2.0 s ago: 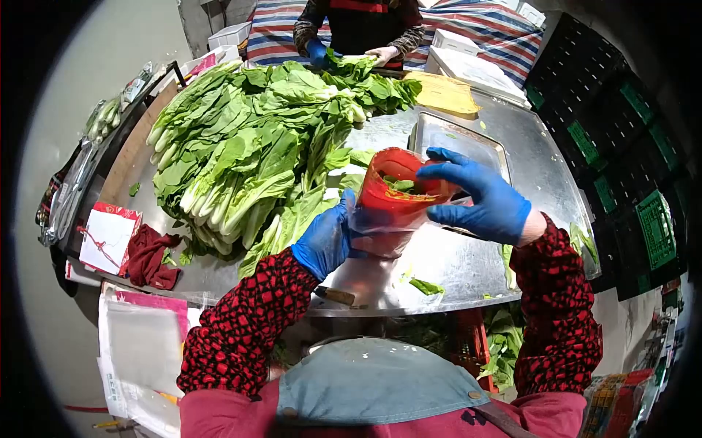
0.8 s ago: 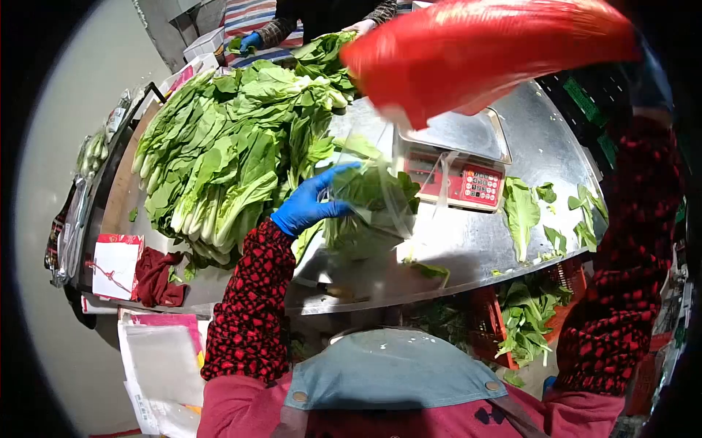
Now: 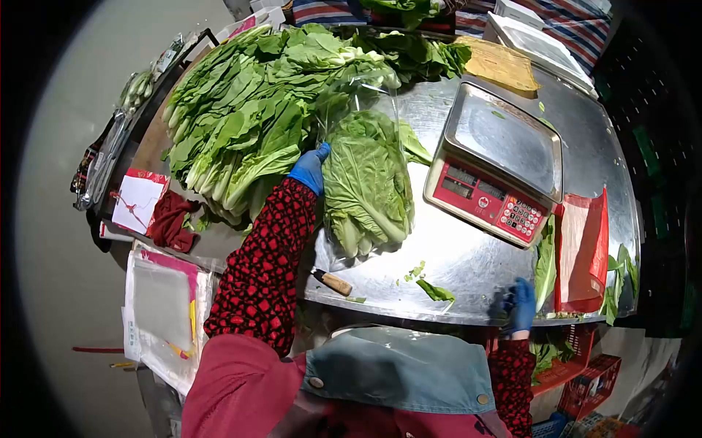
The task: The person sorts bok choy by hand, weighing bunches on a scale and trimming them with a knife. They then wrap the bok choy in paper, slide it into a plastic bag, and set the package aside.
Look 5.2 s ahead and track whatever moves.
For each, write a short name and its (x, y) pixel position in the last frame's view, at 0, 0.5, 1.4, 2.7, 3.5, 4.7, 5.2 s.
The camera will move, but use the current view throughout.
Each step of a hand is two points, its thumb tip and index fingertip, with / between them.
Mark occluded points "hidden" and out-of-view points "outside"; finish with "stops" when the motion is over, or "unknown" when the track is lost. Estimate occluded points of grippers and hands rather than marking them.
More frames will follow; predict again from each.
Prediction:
clear plastic bag of bok choy: (366, 181) (378, 228) (372, 241) (362, 248) (359, 250) (358, 237) (362, 236)
left hand: (330, 143)/(343, 147) (351, 276)/(367, 266) (331, 299)/(325, 292) (338, 328)/(335, 329) (303, 311)/(307, 299) (325, 270)/(312, 269) (322, 268)/(311, 263)
right hand: (517, 283)/(511, 283) (433, 276)/(424, 272) (441, 312)/(443, 320) (338, 339)/(333, 329) (444, 347)/(435, 330) (341, 277)/(342, 273) (351, 299)/(346, 276)

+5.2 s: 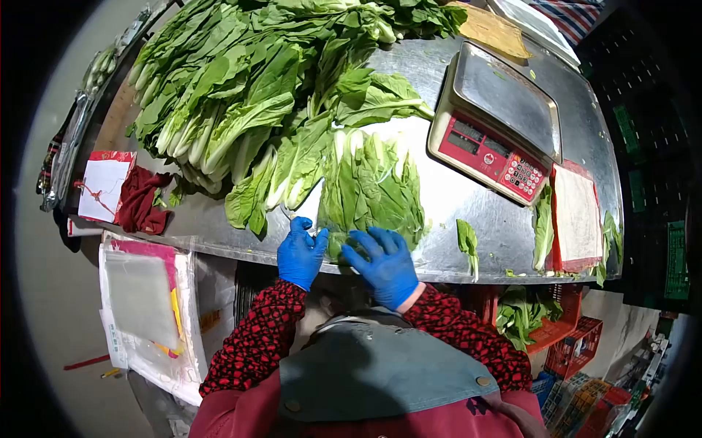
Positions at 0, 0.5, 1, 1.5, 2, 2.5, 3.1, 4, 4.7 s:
clear plastic bag of bok choy: (373, 192) (376, 184) (440, 231) (495, 217) (601, 113) (573, 104) stops
wooden-handled knife: (315, 243) (315, 243) (315, 243) (315, 243) (318, 244) (192, 246) (196, 213) stops
bok choy bunch: (299, 162) (299, 162) (299, 162) (299, 162) (299, 162) (299, 162) (332, 154) (354, 167) (490, 78)
small bok choy: (249, 195) (249, 195) (249, 195) (249, 195) (249, 195) (249, 195) (249, 195) (249, 195) (350, 168)
left hand: (323, 232)/(309, 228) (312, 227)/(310, 229) (319, 228)/(313, 228) (319, 232)/(310, 228) (306, 229)/(296, 229) (183, 238)/(178, 235) (280, 198)/(271, 197) (333, 202)/(331, 192) (346, 174)/(359, 159)
right hand: (365, 265)/(360, 239) (395, 231)/(387, 216) (503, 238)/(486, 229) (554, 184)/(531, 170) (604, 139)/(599, 127) (306, 220)/(292, 197) (398, 202)/(402, 180) (406, 191)/(396, 168) (400, 171)/(393, 146)

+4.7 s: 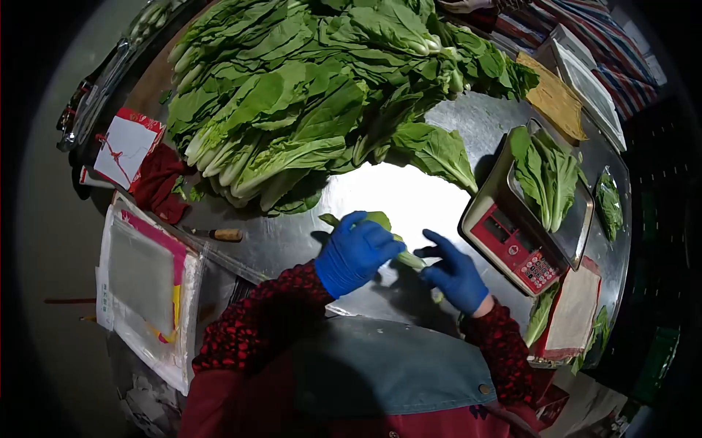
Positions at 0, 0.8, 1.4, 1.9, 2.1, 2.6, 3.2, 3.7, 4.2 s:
small bok choy: (384, 239) (575, 190) (575, 190) (575, 190) (575, 190) (575, 190) hidden hidden hidden
bok choy bunch: (373, 137) (388, 122) (411, 166) (394, 191) (378, 195) (384, 205) (608, 149) (551, 179) (551, 179)
bok choy bunch: hidden hidden hidden hidden hidden hidden (257, 117) (252, 108) (286, 130)
left hand: (380, 252)/(397, 243) (376, 159)/(363, 140) (373, 196)/(383, 193) (397, 240)/(407, 229) (395, 224)/(407, 219) (406, 240)/(416, 238) (438, 265)/(443, 254) (202, 148)/(190, 137) (256, 201)/(236, 181)
right hand: (431, 265)/(432, 234) (430, 210)/(431, 195) (436, 196)/(418, 190) (409, 244)/(417, 219) (395, 259)/(407, 229) (400, 263)/(413, 229) (583, 197)/(604, 179) (481, 218)/(484, 195) (268, 192)/(262, 180)

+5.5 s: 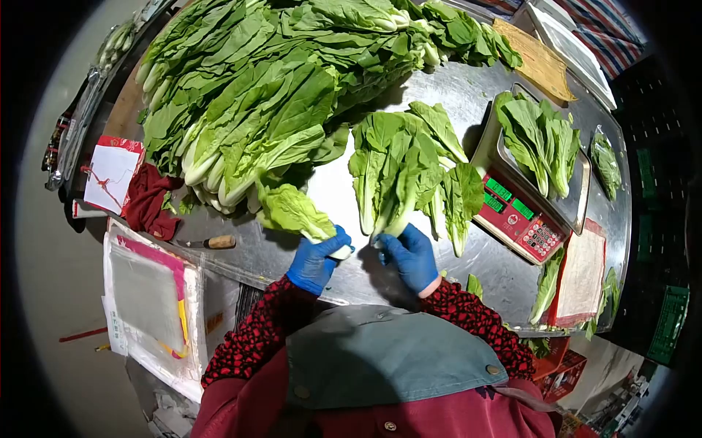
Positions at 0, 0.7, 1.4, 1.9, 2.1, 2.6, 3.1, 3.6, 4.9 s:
bok choy bunch: (389, 175) (371, 165) (346, 196) (344, 194) (357, 195) (349, 189) (346, 187) (365, 180) (456, 167)
loose bok choy leaf: (461, 203) (461, 203) (461, 203) (461, 203) (461, 203) (411, 220) (383, 262) stops
left hand: (342, 237)/(336, 230) (354, 201)/(359, 189) (360, 237)/(370, 222) (370, 236)/(378, 228) (377, 243)/(380, 234) (362, 234)/(371, 227) (360, 237)/(367, 225) (389, 234)/(390, 229) (403, 242)/(400, 207)
right hand: (386, 238)/(382, 235) (385, 244)/(402, 217) (376, 268)/(389, 228) (417, 235)/(416, 231) (388, 261)/(393, 243) (425, 258)/(424, 241) (447, 146)/(447, 128) (438, 211)/(440, 186) (449, 235)/(431, 203)

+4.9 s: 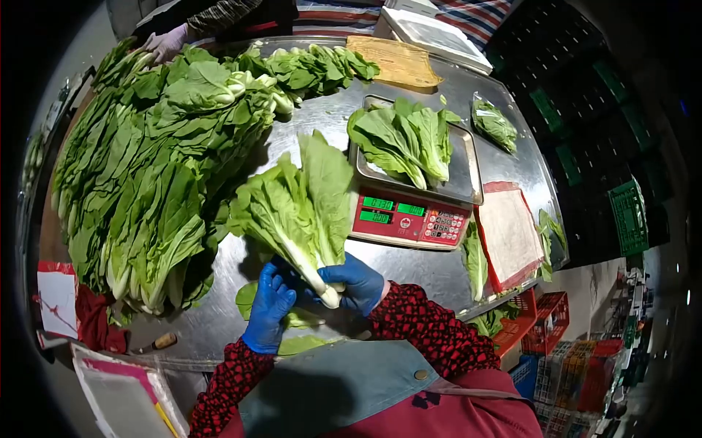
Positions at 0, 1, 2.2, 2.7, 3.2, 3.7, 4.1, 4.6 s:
bok choy bunch: (298, 214) (423, 134) (437, 143) stops
bok choy bunch: (148, 246) (131, 257) (234, 247) (245, 258) (250, 248) (265, 243) (236, 252) (189, 290)
left hand: (292, 292)/(283, 262) (126, 296)/(113, 290) (239, 313)/(234, 289) (269, 295)/(270, 274) (282, 299)/(272, 277) (289, 304)/(285, 288) (272, 300)/(273, 273) (264, 321)/(265, 284)
right hand: (321, 272)/(301, 250) (443, 170)/(449, 146) (292, 277)/(292, 253) (288, 311)/(286, 280) (293, 305)/(292, 284) (294, 304)/(290, 283) (296, 299)/(294, 288) (330, 318)/(328, 297)

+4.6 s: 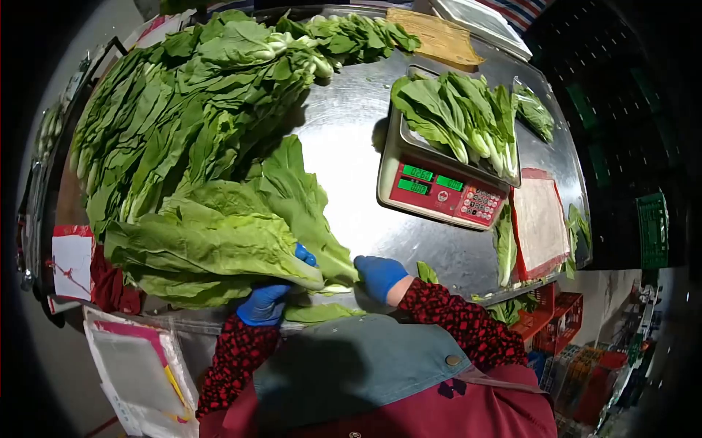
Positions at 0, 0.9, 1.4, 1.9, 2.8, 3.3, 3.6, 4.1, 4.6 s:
red and white wrapping sheet: (540, 223) (540, 223) (540, 223) (540, 223) (540, 223) (540, 223) (546, 223) (575, 237) (382, 210)
bok choy bunch: (214, 246) (308, 194) (365, 115) (484, 104) (487, 115) stops
single bok choy stalk: (298, 208) (289, 193) (289, 193) (289, 193) (282, 210) (304, 192) (319, 176) (387, 169) (387, 169)
left hand: (293, 283)/(297, 245) (323, 242)/(329, 229) (344, 248)/(348, 230) (282, 258)/(287, 251) (328, 257)/(326, 243) (308, 238)/(307, 225) (314, 215)/(311, 207) (367, 260)/(367, 230) (395, 257)/(401, 239)
right hand: (358, 287)/(358, 265) (339, 267)/(349, 221) (405, 195)/(425, 141) (488, 140)/(506, 123) (330, 284)/(320, 267) (461, 240)/(475, 224) (523, 258)/(539, 248) (548, 253)/(546, 255) (339, 317)/(330, 296)

